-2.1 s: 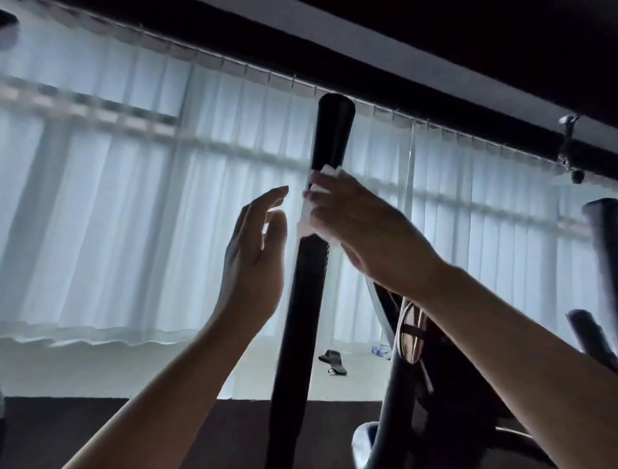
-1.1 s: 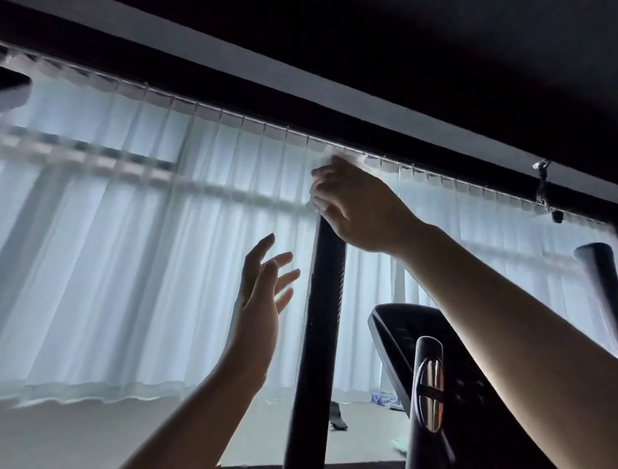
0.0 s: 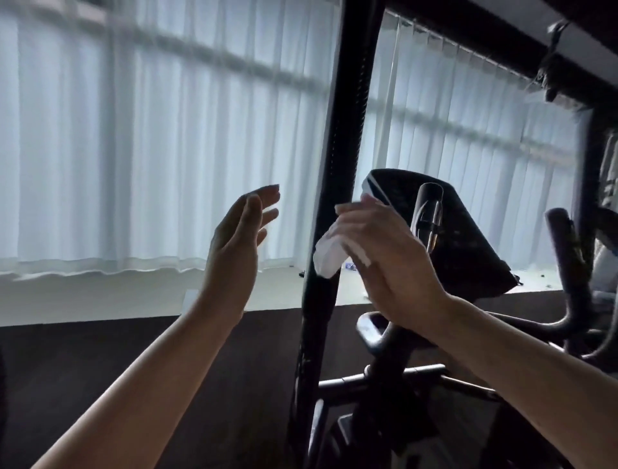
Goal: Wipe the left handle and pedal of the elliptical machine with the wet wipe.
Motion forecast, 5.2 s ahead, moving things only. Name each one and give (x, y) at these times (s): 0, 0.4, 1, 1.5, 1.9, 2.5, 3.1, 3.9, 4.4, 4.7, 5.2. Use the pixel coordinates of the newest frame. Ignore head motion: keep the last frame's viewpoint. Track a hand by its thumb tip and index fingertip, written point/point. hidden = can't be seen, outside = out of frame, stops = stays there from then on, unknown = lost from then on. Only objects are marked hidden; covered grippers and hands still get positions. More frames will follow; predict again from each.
white wet wipe: (334, 251) outside (389, 68) (372, 40) (403, 66) (344, 235) (331, 266) (333, 301) (450, 147) (418, 204) (439, 166)
left hand: (262, 192)/(282, 187) (336, 57)/(344, 15) (351, 43)/(353, 21) (344, 52)/(340, 29) (353, 55)/(358, 41) (329, 190)/(332, 153) (307, 251)/(309, 218) (325, 292)/(320, 258) (379, 259)/(381, 229) (386, 255)/(381, 232) (382, 249)/(375, 232)
right hand: (349, 232)/(333, 230) outside (402, 75)/(394, 43) (377, 80)/(380, 31) (418, 56)/(402, 24) (356, 266)/(352, 223) (337, 297)/(320, 269) (348, 328)/(334, 295) (478, 156)/(461, 137) (422, 224)/(415, 225) (459, 180)/(442, 176)

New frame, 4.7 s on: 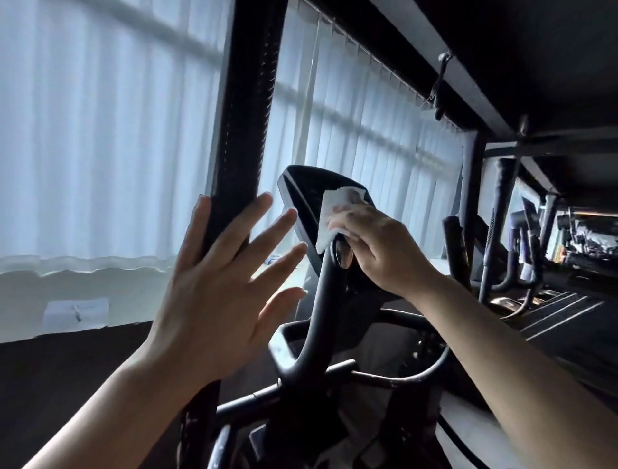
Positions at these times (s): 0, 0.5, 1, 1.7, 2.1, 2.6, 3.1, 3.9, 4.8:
white wet wipe: (336, 211) (360, 170) (332, 302) (324, 368) (332, 283) (311, 364) (292, 351) (339, 300) (310, 326)
left hand: (298, 279)/(294, 246) (294, 270)/(286, 245) (295, 257)/(283, 240) (285, 260)/(281, 251) (286, 286)/(283, 267) (278, 301)/(276, 283) (211, 362)/(207, 304) (237, 371)/(235, 315) (319, 317)/(311, 283)
right hand: (340, 234)/(332, 234) (381, 188)/(362, 182) (343, 330)/(324, 306) (304, 388)/(293, 384) (337, 272)/(329, 273) (298, 396)/(292, 392) (279, 379)/(283, 384) (347, 323)/(330, 297) (323, 330)/(309, 315)

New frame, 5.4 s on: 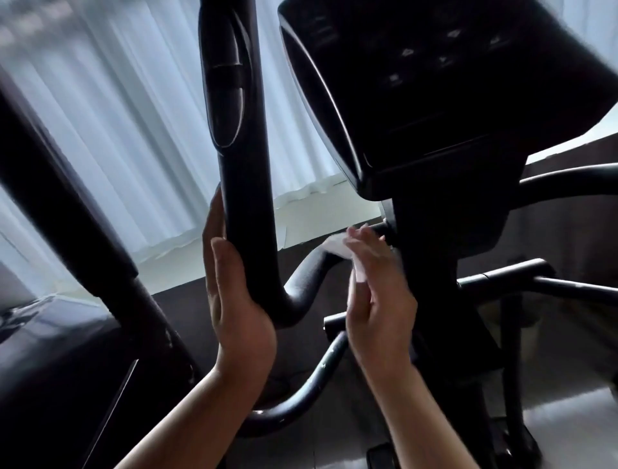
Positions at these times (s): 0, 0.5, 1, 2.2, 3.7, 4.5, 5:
white wet wipe: (344, 250) (307, 287) (339, 133) (248, 150) (242, 172) outside hidden
left hand: (216, 244)/(224, 198) (229, 231)/(232, 192) (220, 250)/(254, 207) (149, 167)/(236, 127) (47, 416)/(246, 285) outside unknown
right hand: (358, 260)/(340, 237) (317, 288)/(295, 276) (327, 182)/(306, 133) (264, 202)/(225, 173) (253, 224)/(238, 179) outside unknown

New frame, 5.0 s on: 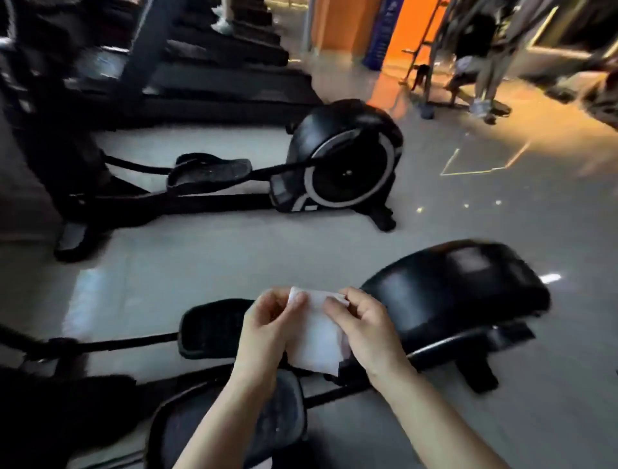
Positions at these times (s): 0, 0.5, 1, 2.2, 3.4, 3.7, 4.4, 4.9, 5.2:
white wet wipe: (317, 331) (512, 342) outside outside (455, 129) (392, 87) outside outside hidden
left hand: (311, 294)/(307, 308) (510, 311)/(515, 321) outside outside (474, 115)/(462, 134) (397, 82)/(400, 87) outside outside unknown
right hand: (314, 299)/(325, 321) (533, 326)/(525, 328) outside outside (443, 130)/(444, 138) (386, 79)/(383, 93) outside outside unknown

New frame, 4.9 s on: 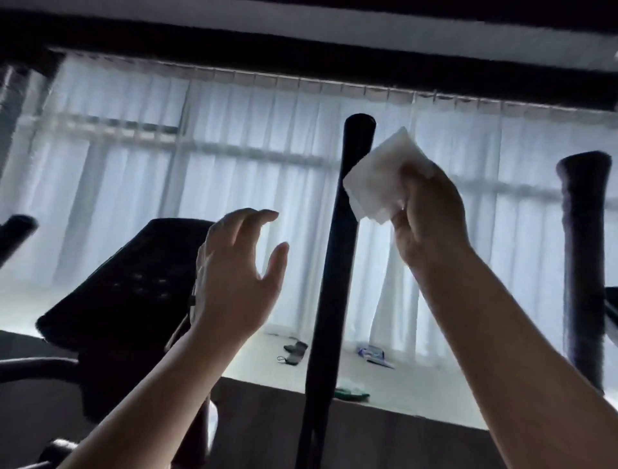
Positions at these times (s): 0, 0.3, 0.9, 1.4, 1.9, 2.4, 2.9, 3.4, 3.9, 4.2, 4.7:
white wet wipe: (384, 176) (369, 98) (333, 171) (333, 166) (327, 127) (346, 115) (332, 179) (332, 240) (320, 295) (306, 397) (367, 154)
left hand: (282, 244)/(274, 221) (314, 222)/(310, 192) (268, 252)/(267, 219) (264, 252)/(262, 214) (263, 252)/(263, 215) (262, 251)/(263, 216) (260, 252)/(264, 218) (266, 263)/(272, 232) (251, 308)/(258, 273) (251, 307)/(258, 273) (283, 267)/(289, 233)
right hand: (397, 179)/(385, 162) (359, 119)/(339, 107) (342, 178)/(336, 191) (337, 194)/(339, 208) (338, 118)/(338, 130) (345, 109)/(352, 119) (328, 201)/(342, 211) (330, 270)/(337, 277) (319, 307)/(325, 315) (296, 415)/(308, 420) (386, 143)/(370, 132)

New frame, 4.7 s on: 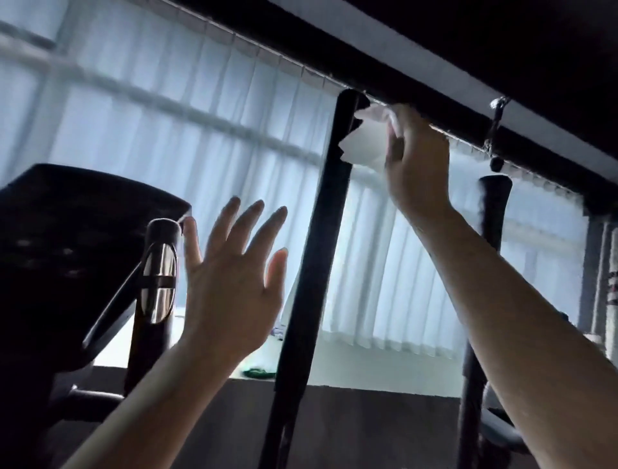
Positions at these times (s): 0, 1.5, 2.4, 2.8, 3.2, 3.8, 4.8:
white wet wipe: (368, 138) (343, 215) (334, 255) (318, 371) (366, 119) (360, 183) (307, 342)
left hand: (282, 248)/(281, 209) (284, 293)/(282, 251) (236, 368)/(238, 323) (273, 323)/(274, 280) (323, 238)/(328, 200) (308, 238)/(330, 204) (282, 359)/(301, 307)
right hand: (392, 132)/(375, 117) (328, 247)/(311, 233) (298, 304)/(292, 273) (306, 408)/(287, 385) (371, 140)/(372, 121) (365, 199)/(362, 172) (317, 365)/(320, 325)

